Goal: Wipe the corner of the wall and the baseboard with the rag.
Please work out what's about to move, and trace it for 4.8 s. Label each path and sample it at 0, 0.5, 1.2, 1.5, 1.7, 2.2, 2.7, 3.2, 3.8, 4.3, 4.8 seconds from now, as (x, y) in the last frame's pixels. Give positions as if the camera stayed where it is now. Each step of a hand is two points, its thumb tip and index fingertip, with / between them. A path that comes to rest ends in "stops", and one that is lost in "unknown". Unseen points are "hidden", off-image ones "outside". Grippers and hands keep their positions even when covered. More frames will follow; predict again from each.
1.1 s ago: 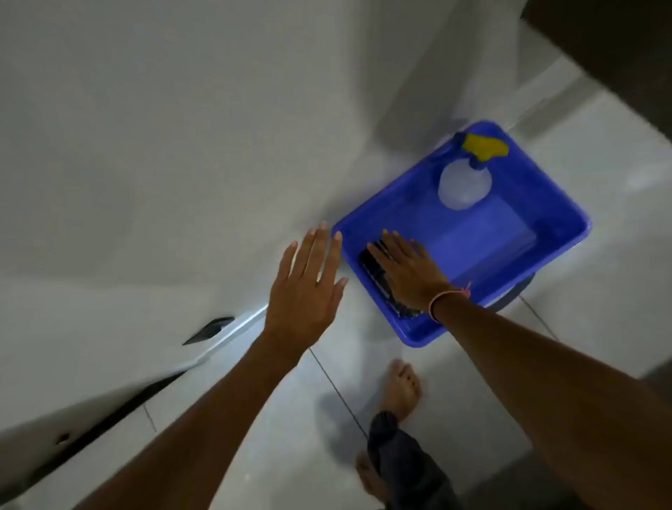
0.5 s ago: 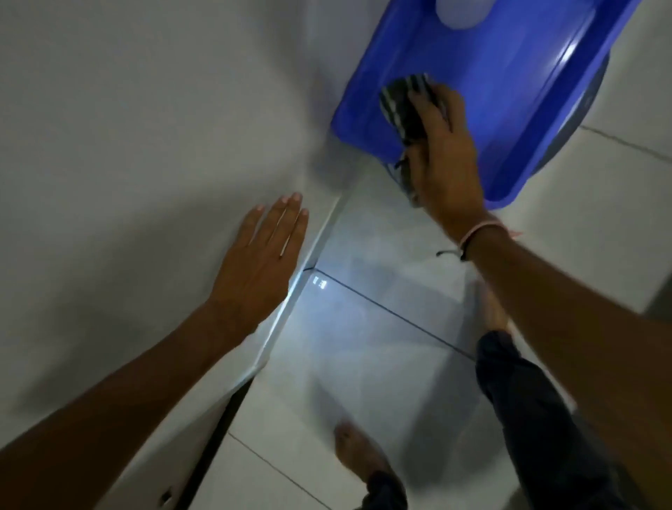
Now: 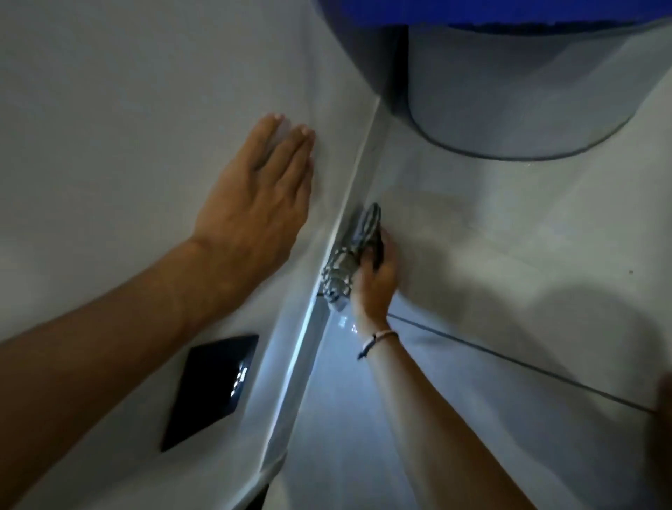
checkered rag: (351, 258) (376, 132) (361, 190) (368, 164) (359, 191) (351, 216) (337, 263) (313, 344) (316, 333) (304, 371) (311, 352)
left hand: (297, 189)/(313, 135) (308, 198)/(326, 127) (310, 201)/(324, 125) (312, 204)/(327, 129) (313, 206)/(330, 133) (270, 251)/(275, 174) (271, 327)/(233, 230) (236, 426)/(185, 340) (215, 402)/(187, 344) (223, 412)/(159, 360) (212, 408)/(150, 354)
right hand: (369, 251)/(373, 228) (376, 134)/(390, 119) (356, 192)/(373, 174) (363, 153)/(381, 134) (352, 187)/(373, 165) (347, 210)/(367, 187) (334, 262)/(352, 237) (295, 348)/(328, 308) (278, 344)/(326, 291) (268, 388)/(317, 331) (278, 356)/(322, 302)

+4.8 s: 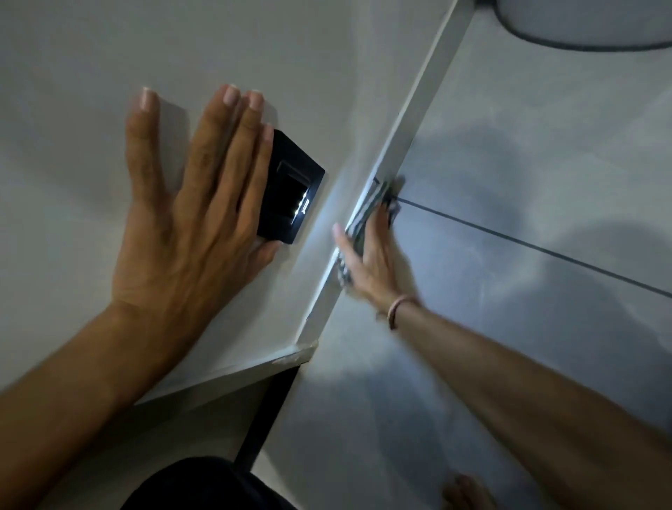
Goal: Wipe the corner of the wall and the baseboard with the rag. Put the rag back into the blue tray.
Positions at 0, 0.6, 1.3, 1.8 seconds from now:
checkered rag: (363, 229) (385, 176) (391, 170) outside
left hand: (279, 220)/(245, 104) (285, 226)/(253, 107) (311, 240)/(283, 98) outside
right hand: (332, 223)/(377, 191) (359, 163)/(402, 152) (395, 161)/(403, 153) outside

